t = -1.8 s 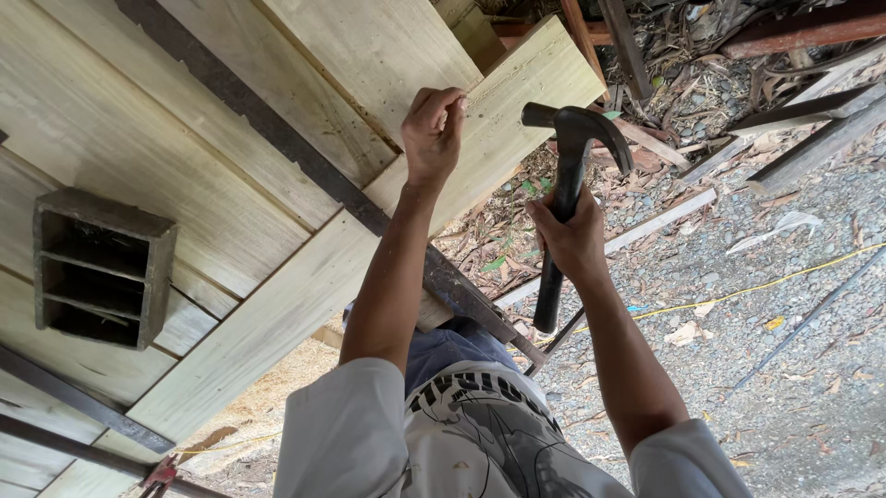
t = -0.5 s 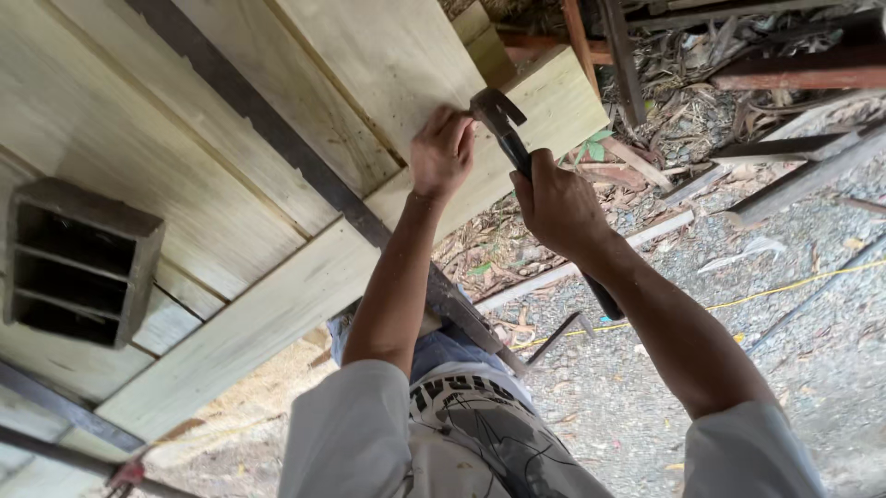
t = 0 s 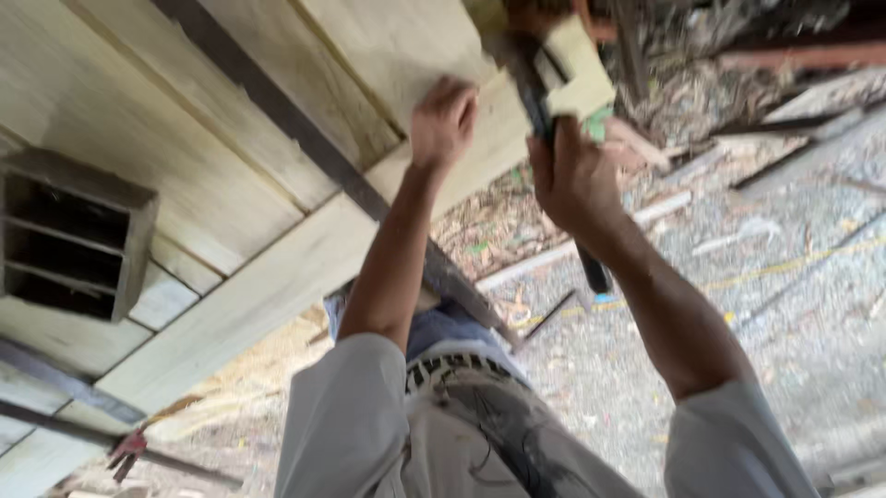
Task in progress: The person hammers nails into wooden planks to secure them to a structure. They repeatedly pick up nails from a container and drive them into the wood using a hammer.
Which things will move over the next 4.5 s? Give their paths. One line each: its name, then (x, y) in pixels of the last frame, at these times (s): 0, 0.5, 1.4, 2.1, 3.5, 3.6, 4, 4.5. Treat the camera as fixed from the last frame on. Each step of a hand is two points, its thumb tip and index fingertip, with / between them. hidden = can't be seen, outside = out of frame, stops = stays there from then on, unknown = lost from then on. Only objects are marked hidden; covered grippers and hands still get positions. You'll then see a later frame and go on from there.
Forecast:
black claw hammer: (550, 138) (548, 120) (578, 114) (537, 176) (539, 188) (532, 192) (516, 168) (520, 163)
left hand: (470, 110)/(470, 107) (445, 118)/(445, 107) (443, 121)/(446, 117) (435, 153)/(439, 138) (447, 127)/(451, 123) (447, 125)/(449, 122) (443, 131)/(448, 130) (446, 127)/(438, 134)
right hand: (534, 144)/(548, 145) (532, 136)/(561, 107) (555, 147)/(564, 124) (526, 204)/(550, 171) (532, 213)/(543, 187) (523, 213)/(537, 181) (502, 193)/(519, 178) (507, 203)/(526, 176)

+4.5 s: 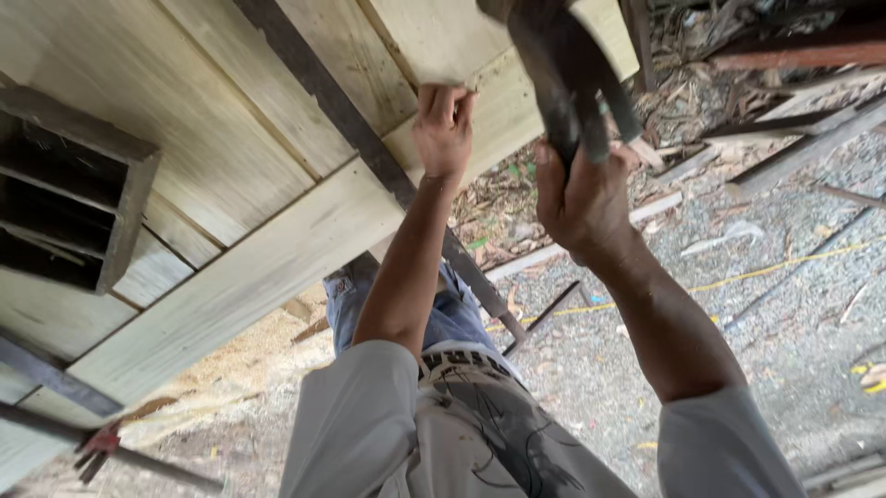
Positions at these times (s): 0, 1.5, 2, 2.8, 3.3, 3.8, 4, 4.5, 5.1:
black claw hammer: (568, 118) (574, 100) (568, 99) (555, 117) (530, 198) (519, 213) (514, 212) (510, 203) (508, 208)
left hand: (472, 98)/(464, 104) (468, 148)/(452, 152) (472, 137)/(457, 143) (467, 149)/(456, 151) (459, 146)/(459, 148) (254, 225)/(262, 221) (66, 244)/(68, 244) (7, 228)/(3, 221) (88, 171)/(89, 159)
right hand: (552, 159)/(571, 133) (536, 129)/(550, 115) (543, 119)/(556, 109) (541, 139)/(553, 139) (516, 197)/(533, 187) (505, 205)/(521, 206) (502, 204)/(512, 206) (501, 195)/(509, 200) (498, 189)/(510, 201)

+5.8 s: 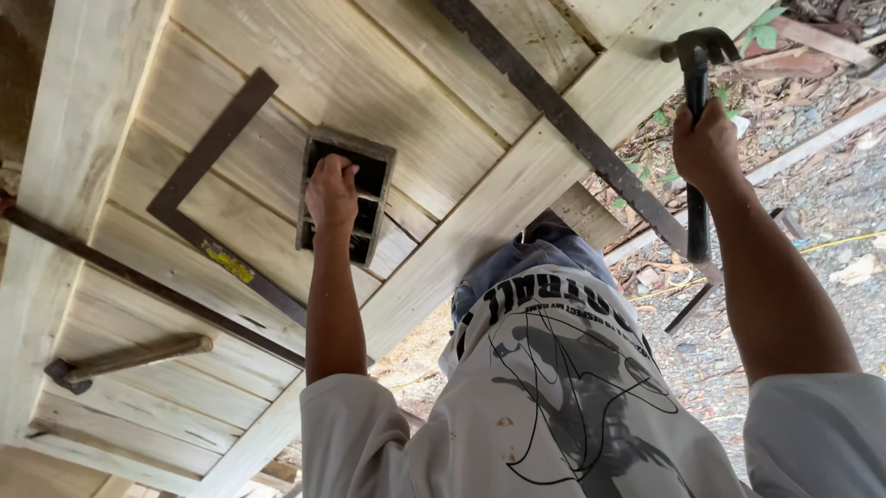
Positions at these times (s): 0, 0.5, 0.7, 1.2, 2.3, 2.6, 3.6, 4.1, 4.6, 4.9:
black claw hammer: (696, 125) (689, 131) (689, 130) (697, 130) (722, 126) (772, 130) (802, 86) (776, 23) (771, 22) (763, 27)
small steel nail: hidden hidden hidden (452, 182) (624, 59) outside outside outside outside outside
left hand: (353, 165)/(344, 170) (350, 173)/(348, 174) (416, 182)/(413, 176) (459, 178)/(459, 175) (626, 61)/(626, 57) outside outside outside outside outside
right hand: (684, 113)/(697, 122) (678, 115)/(690, 123) (675, 126)/(689, 128) (683, 127)/(695, 133) (715, 116)/(713, 136) (764, 122)/(755, 143) (789, 90)/(792, 100) (756, 28)/(777, 25) (764, 19)/(776, 2) (749, 23)/(766, 23)

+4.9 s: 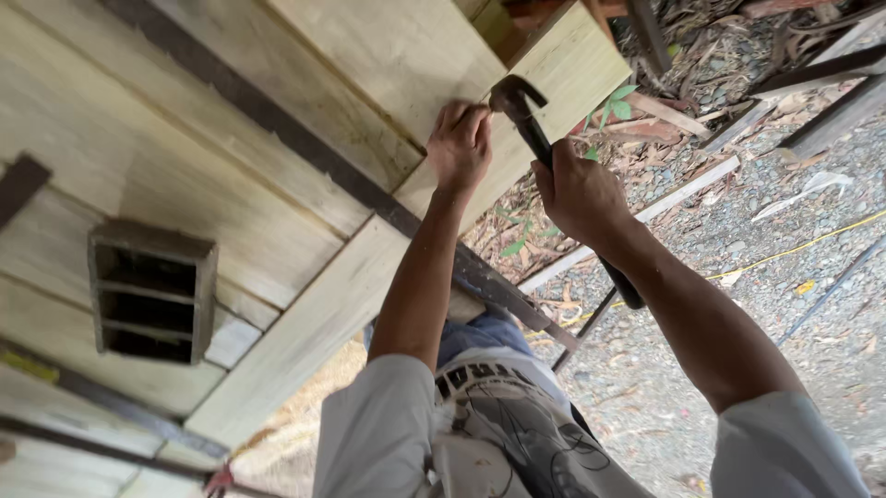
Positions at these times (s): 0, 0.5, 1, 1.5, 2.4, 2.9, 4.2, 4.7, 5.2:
black claw hammer: (551, 163) (549, 156) (555, 156) (568, 153) (560, 189) (535, 187) (511, 306) (547, 255) (558, 225)
metal nail punch: hidden hidden hidden hidden hidden hidden (143, 316) (384, 173) (435, 139)
left hand: (489, 106)/(489, 106) (465, 149)/(469, 146) (468, 153)/(470, 150) (465, 145)/(468, 145) (456, 173)/(461, 169) (442, 173)/(443, 175) (138, 304)/(143, 312) (396, 177)/(399, 169) (442, 140)/(438, 136)
right hand: (538, 159)/(555, 158) (536, 151)/(555, 130) (543, 157)/(554, 158) (560, 157)/(570, 158) (545, 200)/(561, 187) (530, 194)/(546, 180) (500, 300)/(503, 317) (533, 263)/(539, 280) (544, 243)/(553, 246)

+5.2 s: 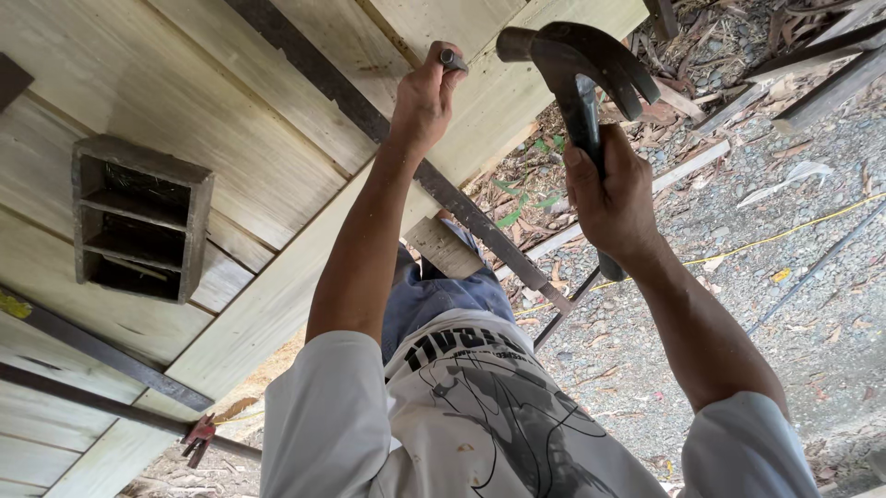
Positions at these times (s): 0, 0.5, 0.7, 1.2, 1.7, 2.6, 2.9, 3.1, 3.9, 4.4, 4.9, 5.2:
black claw hammer: (587, 131) (595, 130) (538, 120) (565, 122) (639, 135) (689, 91) (582, 57) (611, 90) (664, 104) (724, 61) (634, 78) (606, 93)
metal nail punch: (453, 61) (461, 64) (461, 63) (462, 61) (469, 32) (486, 40) (489, 35) (488, 43) (503, 3) (507, 16) (504, 31) (491, 18)
left hand: (460, 62)/(456, 57) (468, 69)/(460, 60) (464, 73)/(457, 54) (462, 69)/(457, 53) (478, 33)/(474, 24) (488, 44)/(485, 37) (487, 34)/(491, 20) (487, 55)/(484, 36) (509, 20)/(503, 9) (509, 30)/(506, 12) (508, 36)/(504, 26) (486, 26)/(488, 14)
right hand: (572, 149)/(578, 158) (567, 165)/(580, 149) (529, 129)/(548, 127) (550, 134)/(560, 127) (623, 153)/(623, 163) (623, 131)/(627, 130) (574, 85)/(594, 82) (581, 119)/(585, 102) (643, 130)/(651, 140) (677, 119)/(675, 120) (604, 102)/(617, 73) (600, 121)/(611, 117)

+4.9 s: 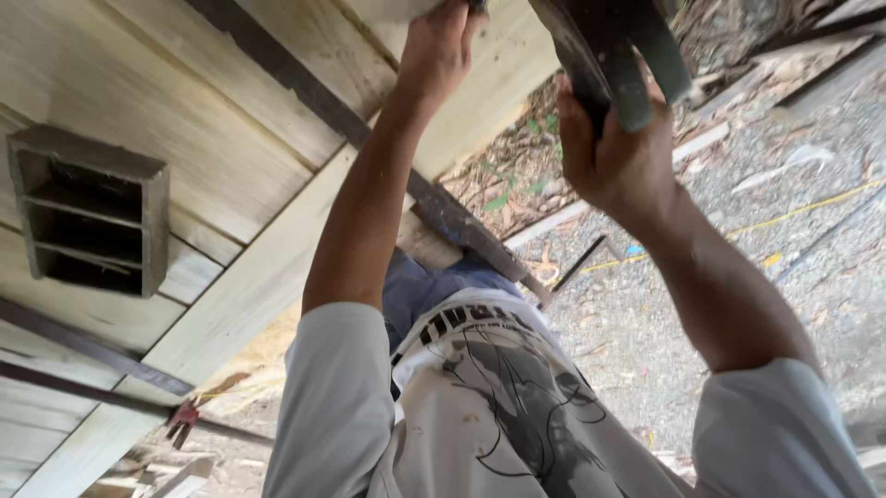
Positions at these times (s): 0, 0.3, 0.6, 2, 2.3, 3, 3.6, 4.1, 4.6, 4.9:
black claw hammer: (602, 76) (578, 87) (609, 146) (611, 59) (539, 80) (621, 116) (598, 137) (520, 116) (553, 129) (585, 272)
metal nail punch: (476, 6) outside (462, 11) (477, 8) (462, 11) (428, 16) (447, 32) (440, 32) (434, 32) (236, 154)
left hand: (481, 11)/outside outside (463, 18)/(462, 10) (483, 18)/(476, 8) (487, 28)/(485, 14) (434, 21)/(435, 14) (455, 40)/(450, 32) (461, 63)/(458, 58) (433, 32)/(431, 16) (258, 154)/(259, 162)
right hand: (569, 103)/(584, 69) (570, 119)/(583, 114) (589, 160)/(596, 172) (591, 109)/(619, 50) (535, 90)/(562, 80) (606, 155)/(620, 159) (578, 163)/(594, 158) (510, 139)/(528, 125) (545, 155)/(557, 143) (559, 263)/(560, 273)

